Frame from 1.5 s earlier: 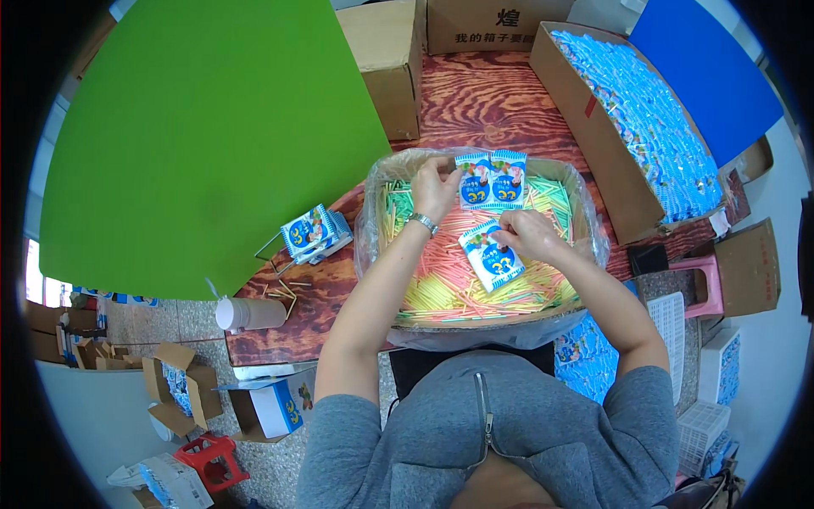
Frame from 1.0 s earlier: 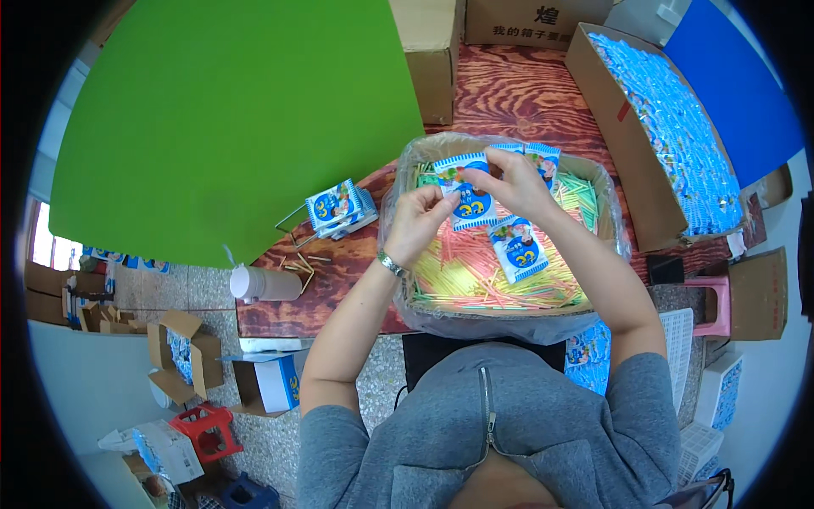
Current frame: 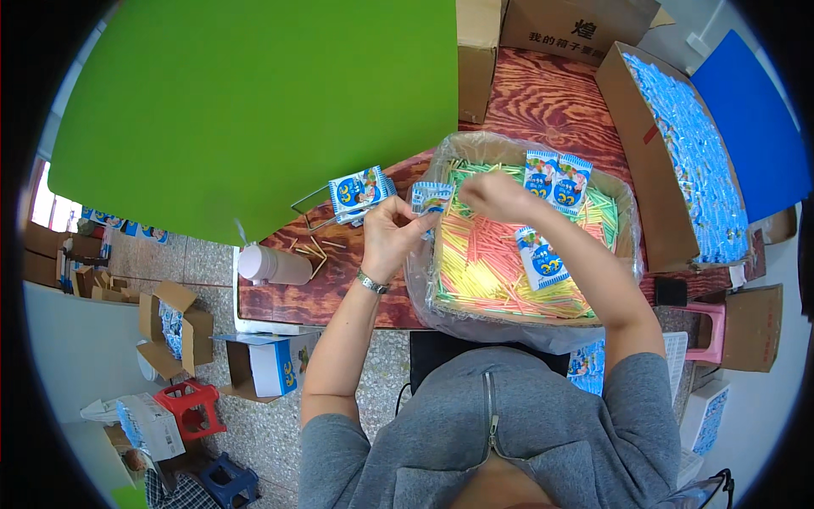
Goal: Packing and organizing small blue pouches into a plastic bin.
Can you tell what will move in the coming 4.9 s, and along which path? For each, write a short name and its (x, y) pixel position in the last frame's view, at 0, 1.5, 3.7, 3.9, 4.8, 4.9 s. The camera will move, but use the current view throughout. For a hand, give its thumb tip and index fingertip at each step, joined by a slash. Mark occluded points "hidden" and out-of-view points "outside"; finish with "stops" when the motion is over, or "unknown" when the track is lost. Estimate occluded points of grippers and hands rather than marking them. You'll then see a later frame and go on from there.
blue candy pouch: (431, 202) (461, 206) (513, 155) stops
blue candy pouch: (543, 258) (543, 258) (523, 229) (470, 195) (433, 202) (430, 201)
left hand: (430, 219)/(412, 222) (458, 217)/(442, 212) (507, 229)/(501, 214) (466, 205)/(465, 208) (431, 217)/(410, 225) (429, 218)/(408, 224)
right hand: (455, 197)/(459, 196) (490, 196)/(495, 175) (542, 219)/(541, 218) (475, 180)/(502, 188) (448, 196)/(448, 193) (453, 213)/(459, 206)

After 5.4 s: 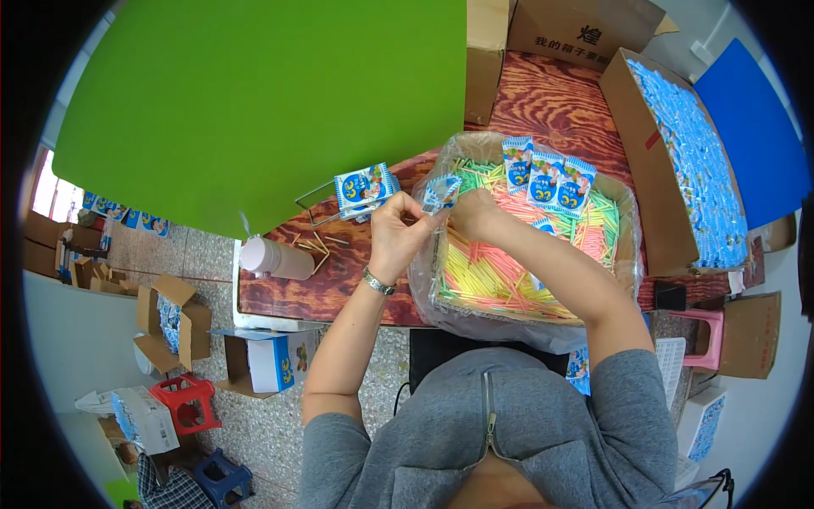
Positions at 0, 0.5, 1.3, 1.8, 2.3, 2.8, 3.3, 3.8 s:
blue candy pouch: (440, 195) (443, 196) (504, 189) (539, 176) (544, 178) (544, 181) (540, 173) (540, 156)
left hand: (439, 214)/(419, 219) (444, 210)/(425, 215) (499, 205)/(486, 203) (525, 189)/(525, 175) (537, 217)/(543, 205) (519, 207)/(527, 206) (539, 217)/(543, 204) (540, 199)/(531, 191)
right hand: (461, 226)/(465, 223) (500, 196)/(512, 192) (519, 200)/(505, 160) (544, 182)/(538, 150) (540, 173)/(537, 142) (557, 175)/(550, 137) (562, 169)/(546, 142) (563, 157)/(555, 123)

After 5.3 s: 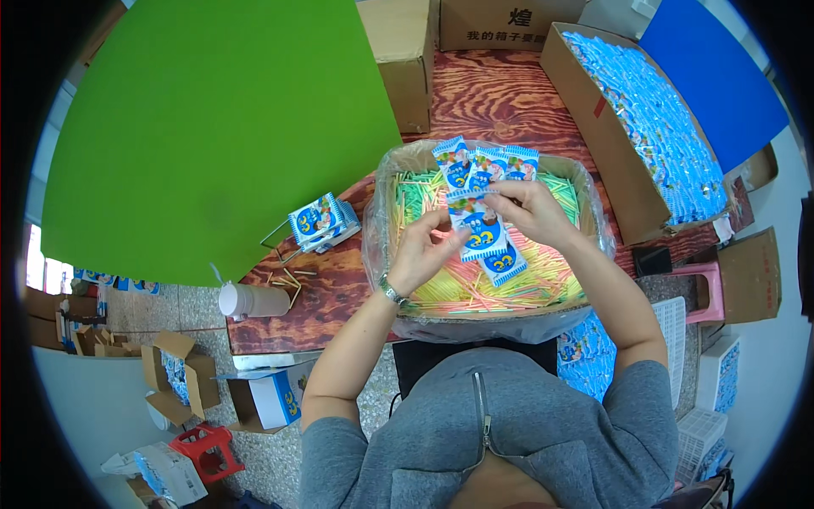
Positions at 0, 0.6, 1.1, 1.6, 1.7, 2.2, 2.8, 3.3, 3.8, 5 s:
blue candy pouch: (477, 227) (382, 213) (363, 215) (365, 212) (368, 212) (382, 212) (381, 218) (368, 211) (378, 219) (473, 178)
bunch of colorful candy sticks: hidden hidden hidden (407, 216) (417, 199) (396, 191) (390, 191) (367, 202) (378, 210) hidden
left hand: (463, 231)/(457, 219) (388, 223)/(375, 232) (369, 226)/(357, 236) (370, 224)/(359, 233) (373, 224)/(361, 233) (394, 225)/(374, 232) (390, 231)/(373, 234) (383, 229)/(367, 222) (390, 236)/(372, 227) (460, 187)/(460, 200)
right hand: (487, 204)/(486, 208) (391, 192)/(383, 190) (415, 247)/(419, 235) (425, 221)/(426, 212) (423, 210)/(431, 204) (420, 190)/(425, 179) (414, 187)/(419, 179) (393, 185)/(396, 169) (411, 219)/(415, 211) (490, 148)/(483, 138)

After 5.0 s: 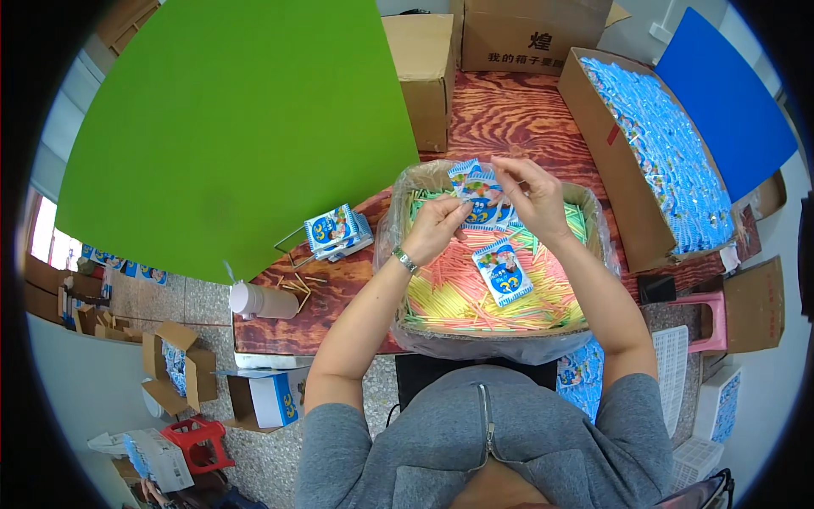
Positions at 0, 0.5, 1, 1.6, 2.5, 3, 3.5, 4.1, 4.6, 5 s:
blue candy pouch: (504, 272) (504, 272) (502, 271) (472, 221) (397, 233) (392, 229) (395, 227) (415, 239) (447, 215) (495, 206)
bunch of colorful candy sticks: hidden hidden hidden hidden hidden hidden (442, 208) (425, 223) hidden hidden
left hand: (471, 209)/(471, 222) (461, 204)/(453, 204) (465, 201)/(452, 197) (464, 238)/(460, 239) (398, 251)/(381, 255) (398, 244)/(379, 250) (399, 243)/(387, 246) (417, 255)/(405, 252) (451, 232)/(446, 215) (489, 214)/(480, 207)
right hand: (502, 173)/(496, 163) (519, 205)/(523, 194) (509, 261)/(525, 262) (495, 216)/(498, 217) (415, 225)/(404, 216) (420, 281)/(433, 273) (445, 230)/(456, 226) (446, 211)/(448, 200) (454, 217)/(436, 189) (497, 201)/(490, 180)

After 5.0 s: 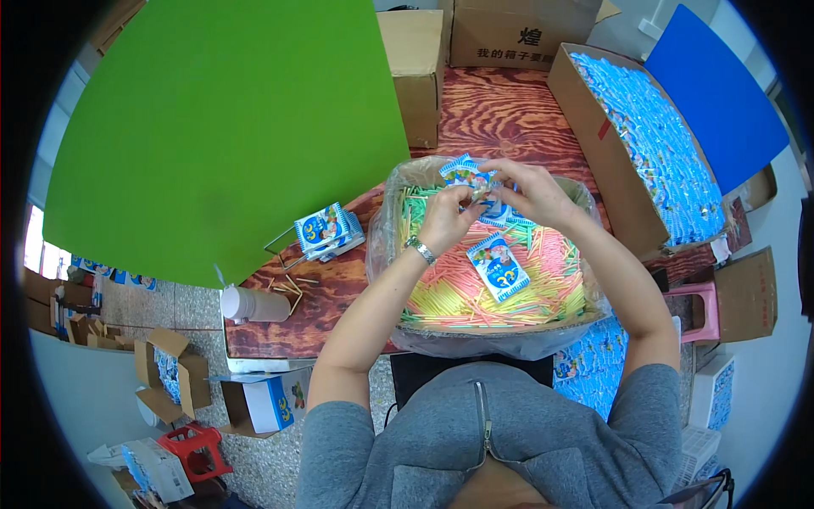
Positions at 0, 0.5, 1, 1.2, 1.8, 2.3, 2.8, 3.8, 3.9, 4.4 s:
blue candy pouch: (491, 201) (532, 194) (524, 199) stops
blue candy pouch: (499, 267) (499, 267) (502, 264) (508, 264) (443, 230) (387, 224) (370, 218) (362, 220) (379, 227) (400, 246)
bunch of colorful candy sticks: hidden hidden hidden hidden hidden hidden (415, 254) (432, 240) (440, 223) (430, 227)
left hand: (485, 209)/(475, 202) (497, 221)/(494, 206) (483, 225)/(484, 215) (471, 230)/(467, 218) (444, 241)/(432, 248) (401, 236)/(378, 247) (389, 230)/(372, 241) (386, 230)/(365, 243) (393, 235)/(374, 243) (417, 253)/(392, 253)
right hand: (493, 196)/(486, 175) (538, 181)/(538, 181) (501, 256)/(516, 250) (510, 245)/(518, 246) (445, 215)/(445, 210) (414, 275)/(422, 265) (427, 261)/(435, 258) (443, 258)/(446, 251) (441, 240)/(452, 235) (456, 214)/(460, 205)

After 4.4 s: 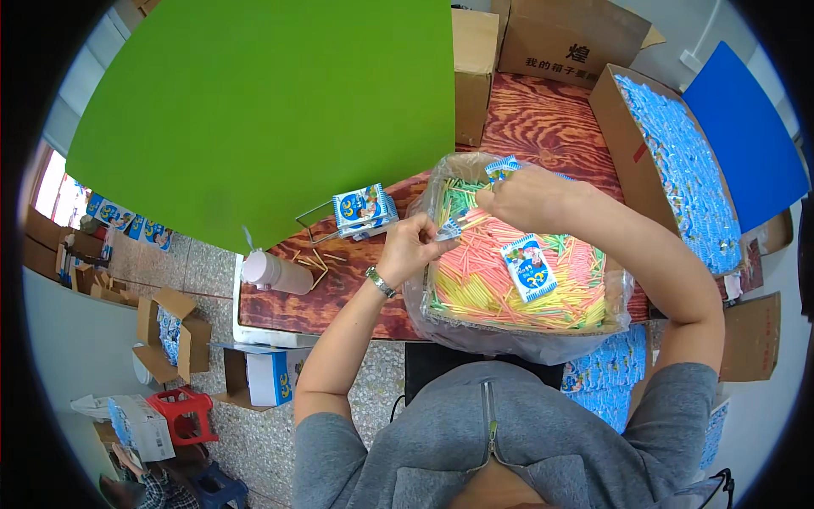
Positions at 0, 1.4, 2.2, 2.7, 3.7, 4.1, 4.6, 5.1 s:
blue candy pouch: (449, 230) (524, 208) (511, 187) stops
blue candy pouch: (528, 268) (528, 268) (536, 267) (533, 231) (474, 215) (434, 211) (443, 214) (464, 226)
bunch of colorful candy sticks: hidden hidden hidden hidden hidden hidden (477, 284) (495, 215)
left hand: (455, 243)/(430, 240) (519, 221)/(518, 201) (495, 237)/(493, 228) (502, 232)/(495, 239) (468, 228)/(451, 230) (442, 232)/(416, 241) (453, 237)/(427, 243) (461, 250)/(439, 243)
right hand: (502, 209)/(506, 202) (546, 209)/(541, 194) (533, 254)/(544, 254) (538, 210)/(544, 216) (479, 203)/(477, 195) (480, 289)/(492, 280) (480, 295)/(490, 288) (509, 230)/(520, 219)

